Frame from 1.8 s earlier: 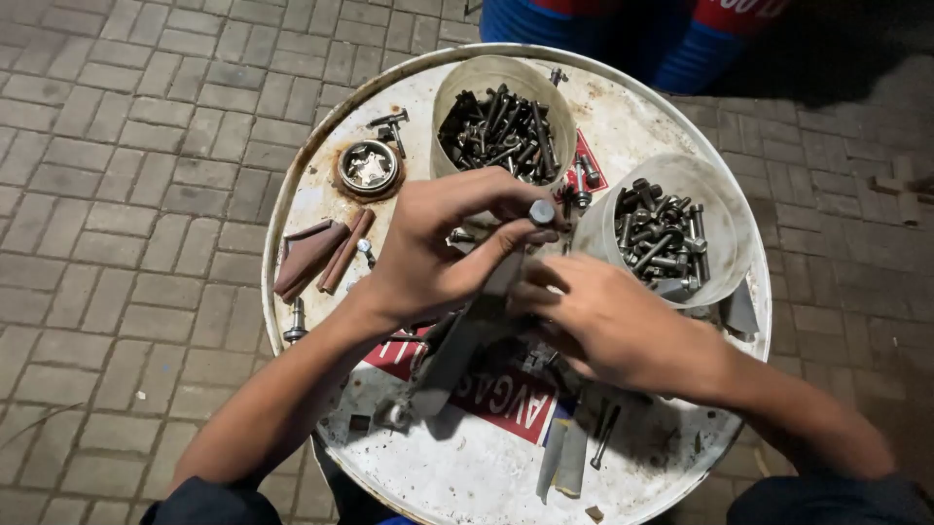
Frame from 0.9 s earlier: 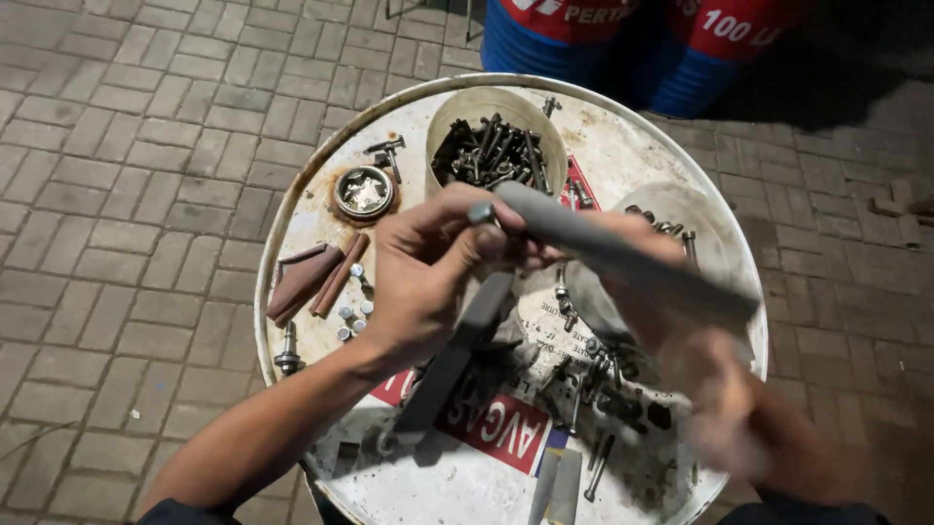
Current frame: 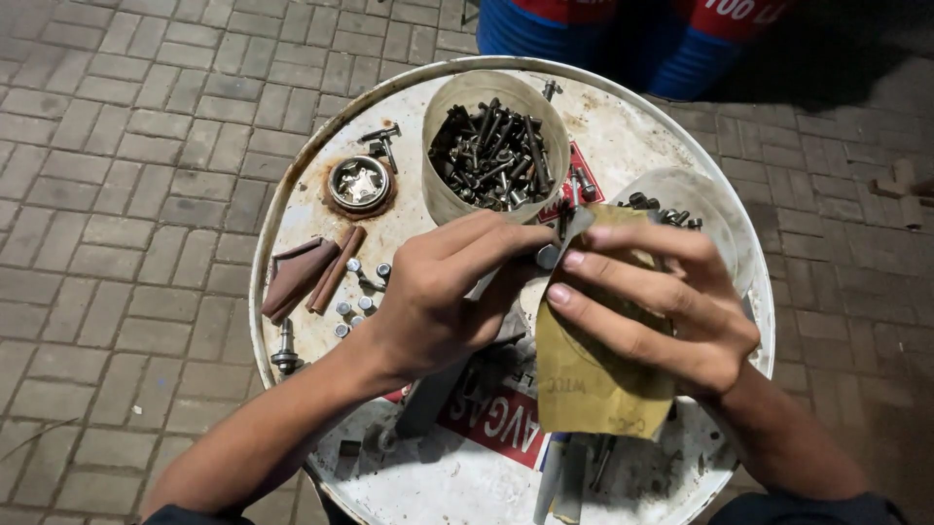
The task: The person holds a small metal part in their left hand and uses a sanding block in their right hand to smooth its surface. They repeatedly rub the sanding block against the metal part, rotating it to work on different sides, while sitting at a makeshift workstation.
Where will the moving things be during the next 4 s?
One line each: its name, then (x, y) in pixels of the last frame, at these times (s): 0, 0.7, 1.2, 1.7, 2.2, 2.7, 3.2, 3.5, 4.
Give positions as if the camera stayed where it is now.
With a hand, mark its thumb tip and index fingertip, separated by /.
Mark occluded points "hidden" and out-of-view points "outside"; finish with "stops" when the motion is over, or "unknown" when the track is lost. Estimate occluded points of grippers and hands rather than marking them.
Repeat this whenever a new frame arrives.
steel hex-head bolt: (547, 257) (511, 212) (544, 244) (544, 253) (553, 266) hidden hidden hidden hidden
grey sandpaper sheet with yellow backing: (601, 328) (571, 280) (623, 243) (623, 259) (600, 260) (618, 257) (628, 269) (641, 265) (633, 266)
left hand: (534, 262)/(548, 238) (524, 234)/(523, 195) (547, 260)/(565, 233) (540, 266)/(563, 240) (542, 277)/(557, 245) (548, 278)/(554, 254) (534, 283)/(556, 253) (542, 287)/(564, 263) (542, 290)/(566, 262)
right hand: (562, 292)/(550, 292) (597, 391)/(554, 239) (609, 275)/(615, 233) (586, 273)/(600, 243) (595, 260)/(597, 244) (570, 300)/(561, 297) (561, 338)/(570, 325) (594, 330)/(588, 305) (576, 328)/(585, 310)

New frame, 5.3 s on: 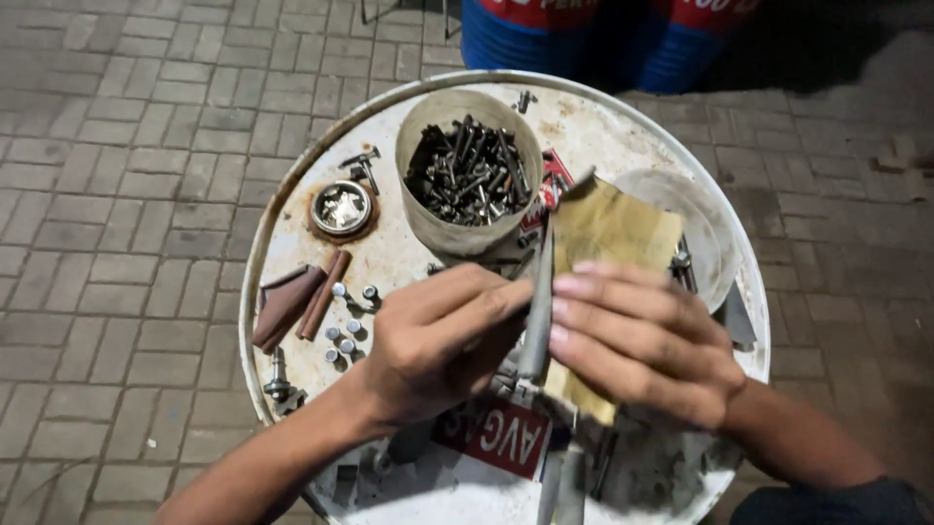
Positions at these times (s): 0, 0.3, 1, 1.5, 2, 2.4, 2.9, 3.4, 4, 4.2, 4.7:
grey sandpaper sheet with yellow backing: (601, 292) (583, 325) (580, 320) (576, 325) (581, 321) (582, 322) (583, 318) (587, 310) (599, 298) stops
right hand: (549, 359)/(553, 338) (547, 386)/(544, 365) (530, 398)/(528, 383) (541, 405)/(520, 389) (538, 398)/(527, 381) (536, 403)/(533, 374) (531, 391)/(531, 380) (533, 386)/(534, 368) (547, 368)/(548, 346) (567, 356)/(555, 336) (538, 369)/(553, 346)

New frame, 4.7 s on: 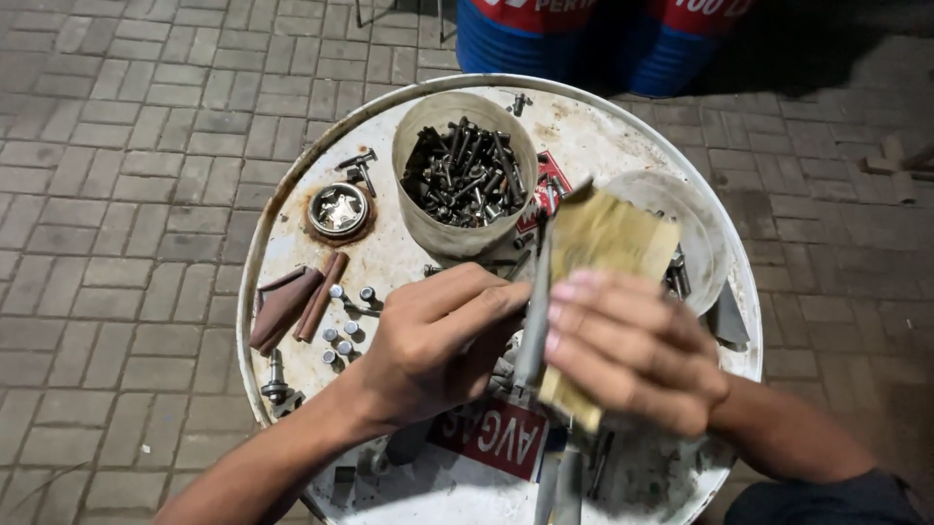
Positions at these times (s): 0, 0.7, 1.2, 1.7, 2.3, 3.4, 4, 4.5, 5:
grey sandpaper sheet with yellow backing: (598, 295) (596, 285) (591, 293) (592, 298) (575, 326) (588, 302) (632, 249) (586, 303) (579, 288)
left hand: (508, 314)/(533, 283) (505, 311)/(532, 285) (504, 306)/(528, 287) (500, 313)/(528, 287) (503, 316)/(510, 313) (505, 311)/(526, 285) (484, 310)/(523, 281) (486, 297)/(529, 276) (502, 307)/(523, 271)
right hand: (534, 367)/(549, 344) (551, 349)/(548, 326) (552, 350)/(542, 333) (536, 363)/(542, 342) (528, 399)/(516, 386) (544, 366)/(546, 340) (633, 267)/(625, 259) (576, 340)/(556, 308) (545, 310)/(541, 295)

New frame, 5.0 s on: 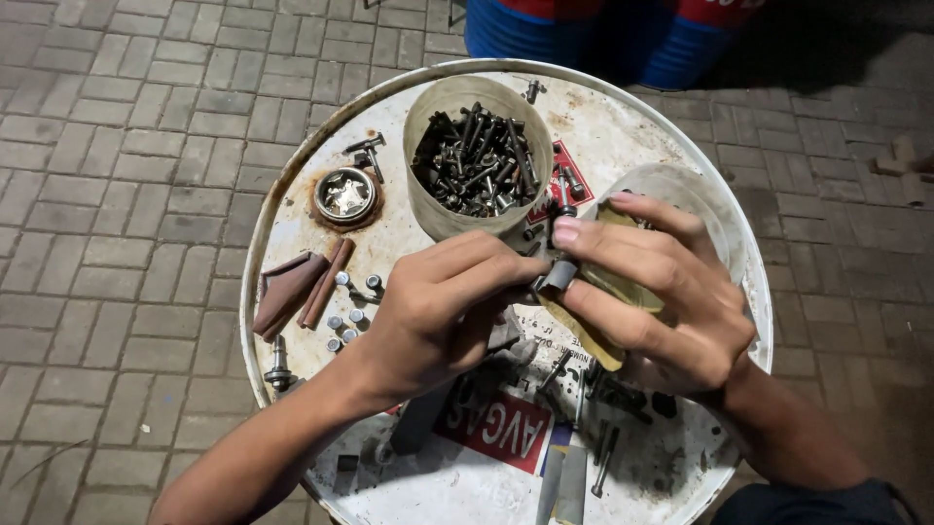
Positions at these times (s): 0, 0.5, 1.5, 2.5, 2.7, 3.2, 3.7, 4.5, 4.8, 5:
grey sandpaper sheet with yellow backing: (606, 284) (603, 287) (640, 262) (639, 265) (638, 266) (640, 264) (633, 274) (635, 271) (629, 281) (625, 286)
left hand: (523, 301)/(544, 263) (520, 288)/(536, 256) (538, 323)/(539, 260) (505, 299)/(542, 264) (496, 293)/(540, 265) (498, 296)/(537, 264) (509, 292)/(538, 265) (529, 295)/(540, 272) stops
right hand: (568, 306)/(565, 290) (566, 300)/(549, 283) (555, 258)/(550, 284) (559, 288)/(557, 301) (553, 289)/(555, 303) (558, 281)/(551, 286) (578, 307)/(544, 302) (545, 298)/(545, 302) (546, 303)/(543, 310) (543, 307)/(538, 322)

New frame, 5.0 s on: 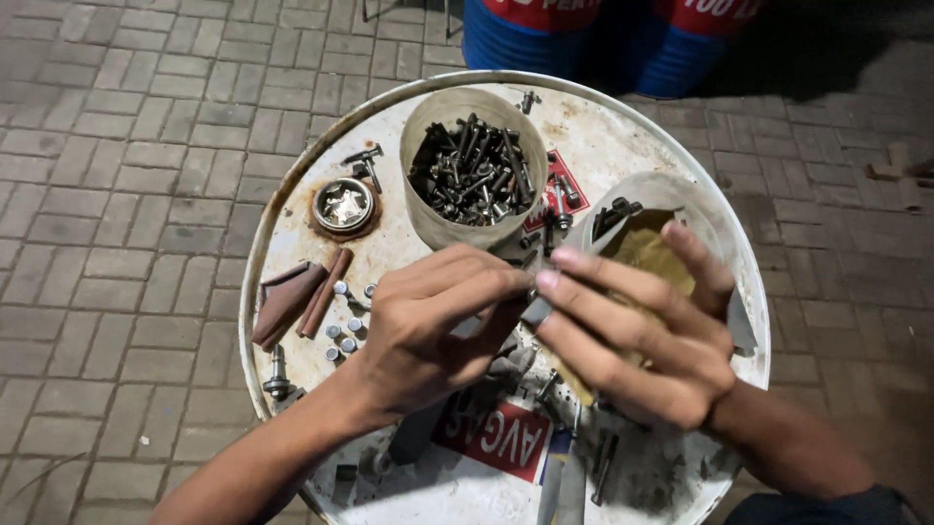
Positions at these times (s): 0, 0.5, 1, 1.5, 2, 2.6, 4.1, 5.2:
grey sandpaper sheet with yellow backing: (620, 296) (628, 275) (630, 287) (622, 296) (622, 297) (623, 297) (633, 291) (633, 307)
left hand: (523, 304)/(532, 282) (520, 303)/(530, 282) (522, 306)/(532, 284) (506, 303)/(537, 281) (495, 307)/(534, 280) (502, 300)/(541, 279) (533, 327)/(545, 300) (521, 325)/(540, 303)
right hand: (540, 317)/(535, 332) (546, 300)/(545, 299) (539, 309)/(541, 315) (537, 319)/(538, 325) (542, 320)/(542, 333) (548, 321)/(551, 326) (562, 310)/(565, 320) (560, 334)/(556, 346)

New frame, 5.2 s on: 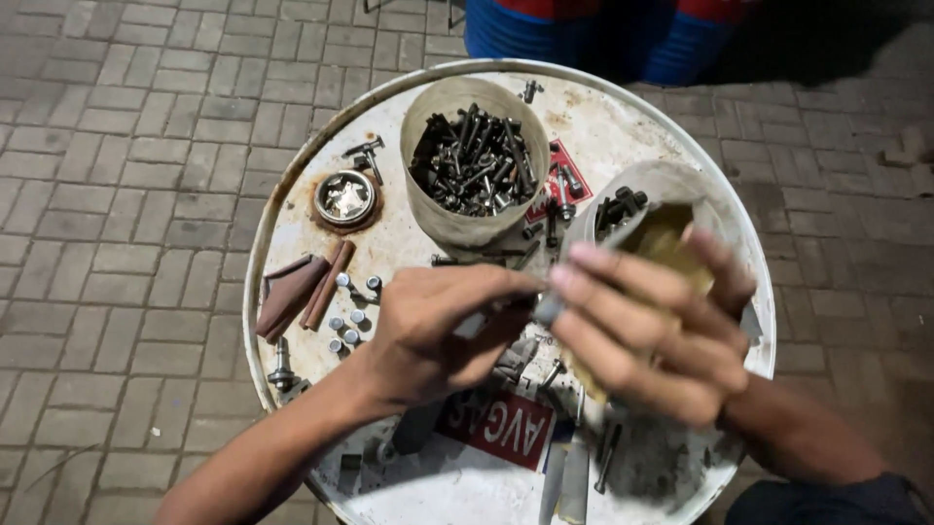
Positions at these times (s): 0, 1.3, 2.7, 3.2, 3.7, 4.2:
steel hex-head bolt: hidden hidden (534, 270) (542, 284) (537, 279) (543, 296)
grey sandpaper sheet with yellow backing: (630, 292) (607, 331) (589, 247) (617, 243) (637, 243) (621, 213)
left hand: (519, 312)/(537, 289) (508, 315)/(535, 290) (525, 287)/(530, 258) (523, 287)/(543, 268) (511, 282)/(534, 262) (526, 295)/(545, 275)
right hand: (558, 320)/(553, 332) (548, 379)/(528, 375) (564, 258)/(566, 226) (579, 294)/(578, 283) (596, 278)/(601, 269) (577, 314)/(577, 299)

